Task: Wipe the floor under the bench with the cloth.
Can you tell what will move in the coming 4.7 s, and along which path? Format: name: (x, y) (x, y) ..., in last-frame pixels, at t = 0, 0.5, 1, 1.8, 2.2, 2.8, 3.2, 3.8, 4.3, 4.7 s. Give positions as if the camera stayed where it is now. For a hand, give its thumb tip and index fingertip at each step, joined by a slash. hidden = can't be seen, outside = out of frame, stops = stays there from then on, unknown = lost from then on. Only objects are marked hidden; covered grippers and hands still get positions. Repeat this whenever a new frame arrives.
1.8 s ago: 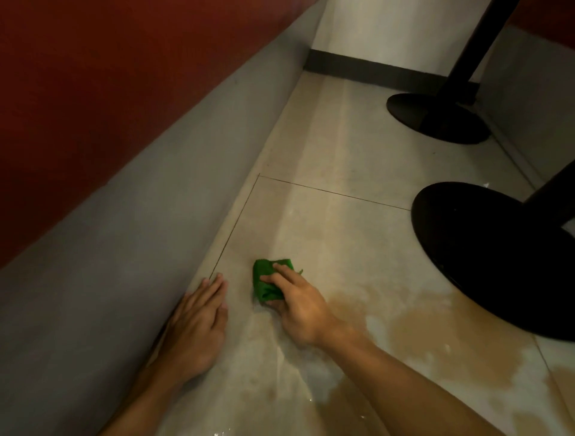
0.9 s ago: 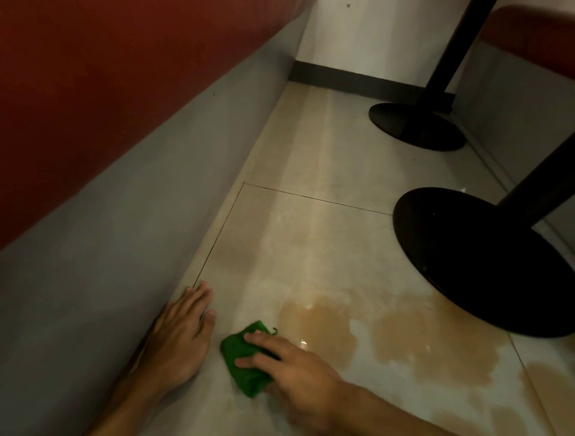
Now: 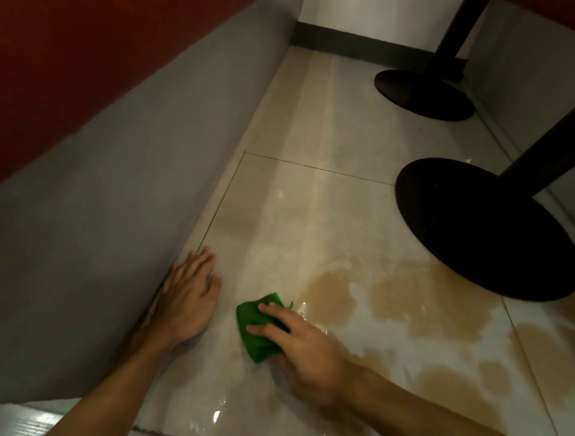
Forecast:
green cloth: (261, 326) (255, 319) (275, 338) (297, 285) (253, 312) (334, 331) (426, 236) (396, 248) (325, 255) (400, 236)
left hand: (218, 269)/(213, 247) (217, 273)/(212, 250) (218, 273)/(213, 249) (219, 274)/(214, 250) (216, 273)/(213, 250) (282, 289)/(293, 285) (276, 260)/(271, 238) (280, 254)/(271, 235) stops
right hand: (271, 352)/(249, 322) (258, 344)/(243, 313) (293, 352)/(268, 333) (300, 302)/(290, 279) (257, 340)/(244, 308) (330, 324)/(322, 313) (431, 238)/(424, 223) (391, 261)/(392, 236) (336, 279)/(319, 241) (399, 251)/(402, 226)

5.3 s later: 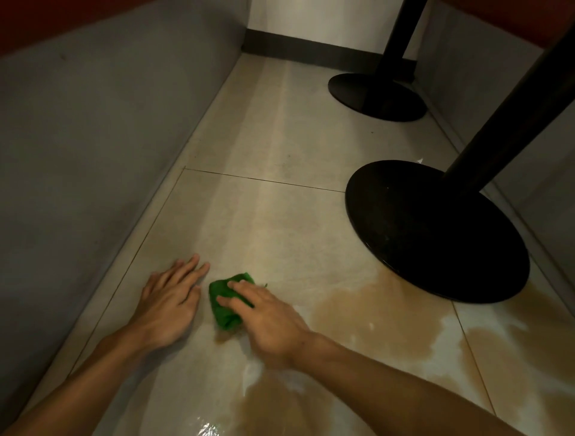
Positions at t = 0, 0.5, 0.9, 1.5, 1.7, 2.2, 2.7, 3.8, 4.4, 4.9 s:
green cloth: (231, 300) (216, 324) (217, 335) (206, 322) (213, 321) (251, 283) (348, 242) (325, 247) (214, 307) (209, 355)
left hand: (196, 283)/(207, 259) (194, 285)/(208, 259) (182, 290)/(194, 276) (193, 319)/(221, 272) (192, 304)/(218, 258) (219, 236)/(227, 218) (184, 300)/(192, 283) (158, 319)/(166, 286) (143, 323)/(164, 287) (144, 322)/(162, 286)
right hand: (247, 321)/(223, 288) (222, 353)/(202, 317) (210, 332)/(200, 319) (211, 302)/(213, 293) (227, 318)/(228, 310) (243, 263)/(234, 265) (337, 249)/(336, 231) (308, 253)/(311, 228) (203, 331)/(186, 297) (202, 389)/(177, 345)

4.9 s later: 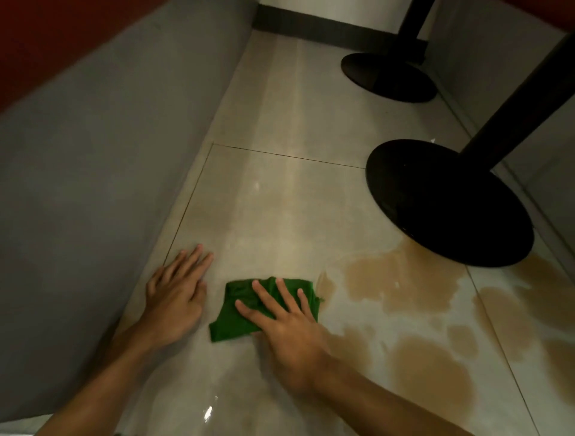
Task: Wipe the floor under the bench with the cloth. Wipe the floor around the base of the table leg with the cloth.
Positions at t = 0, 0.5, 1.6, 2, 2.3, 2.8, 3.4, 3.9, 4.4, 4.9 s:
green cloth: (263, 305) (269, 286) (302, 413) (250, 351) (254, 370) (285, 394) (280, 320) (272, 358) (352, 405) (366, 408)
left hand: (202, 278)/(211, 249) (203, 280)/(212, 251) (205, 281)/(212, 252) (204, 281)/(212, 252) (206, 282)/(213, 259) (292, 398)/(303, 356) (262, 320)/(261, 313) (286, 386)/(264, 353) outside/(350, 391) outside/(362, 389)
right hand: (259, 333)/(236, 296) (254, 303)/(242, 277) (314, 432)/(281, 414) (247, 373)/(224, 343) (250, 398)/(229, 361) (322, 385)/(298, 369) (397, 330)/(380, 313) (406, 338)/(379, 316) (406, 339)/(382, 314) (411, 337)/(389, 316)

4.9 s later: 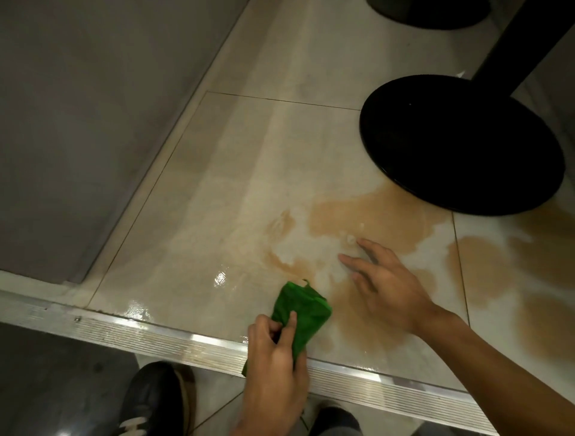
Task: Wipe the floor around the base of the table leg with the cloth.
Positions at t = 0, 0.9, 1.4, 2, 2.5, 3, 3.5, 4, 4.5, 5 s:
green cloth: (295, 322) (235, 264) (295, 308) (262, 278) (242, 200) (267, 214) (258, 230) (276, 322) (272, 337) (313, 349)
left hand: (300, 347)/(295, 307) (240, 283)/(236, 255) (285, 318)/(299, 304) (264, 309)/(264, 241) (244, 191)/(256, 190) (284, 229)/(287, 209) (271, 239)/(278, 218) (296, 344)/(297, 313) (284, 360)/(291, 317) (329, 375)/(334, 332)
right hand: (355, 271)/(340, 251) (353, 274)/(342, 257) (335, 280)/(327, 259) (256, 263)/(265, 257) (342, 228)/(337, 224) (355, 243)/(347, 227) (356, 245)/(347, 227) stops

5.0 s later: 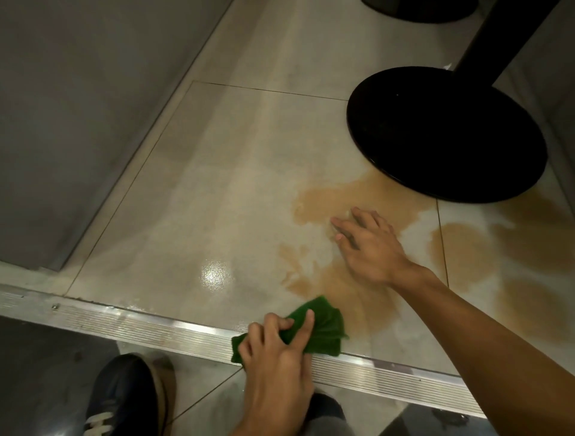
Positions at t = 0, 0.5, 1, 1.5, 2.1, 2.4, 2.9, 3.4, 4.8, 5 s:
green cloth: (295, 333) (267, 291) (271, 249) (303, 320) (326, 335) (330, 333) (317, 302) (327, 328) (332, 317) (382, 332)
left hand: (310, 359)/(317, 317) (267, 270)/(274, 278) (287, 264)/(288, 250) (306, 344)/(321, 314) (343, 357)/(348, 329) (337, 343)/(348, 338) (325, 325)/(335, 302) (321, 351)/(352, 344) (339, 333)/(358, 311) (398, 368)/(421, 338)
right hand: (339, 234)/(332, 215) (365, 236)/(357, 222) (366, 237)/(357, 223) (366, 238)/(356, 222) (365, 239)/(356, 224) (368, 238)/(357, 223) (369, 237)/(359, 224) (369, 238)/(359, 224) (436, 303)/(429, 278) (455, 300)/(431, 280)

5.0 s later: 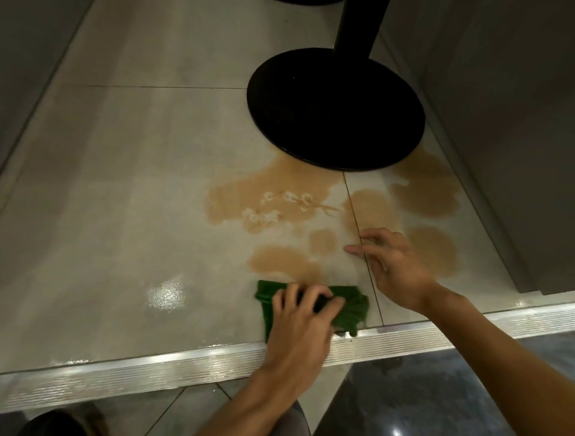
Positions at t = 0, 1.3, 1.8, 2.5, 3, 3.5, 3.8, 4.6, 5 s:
green cloth: (311, 307) (207, 294) (223, 277) (256, 307) (298, 329) (200, 286) (307, 320) (289, 222) (247, 151)
left hand: (331, 335)/(344, 302) (212, 309)/(236, 285) (240, 287)/(251, 268) (280, 322)/(279, 293) (310, 364)/(333, 325) (219, 296)/(231, 272) (338, 362)/(345, 318) (280, 185)/(291, 184) (239, 118)/(241, 122)
right hand: (370, 259)/(347, 247) (371, 261)/(348, 247) (356, 259)/(342, 240) (355, 261)/(341, 240) (364, 258)/(341, 241) (364, 257)/(340, 240) (368, 259)/(341, 242) (296, 213)/(291, 206) (286, 138)/(280, 136)

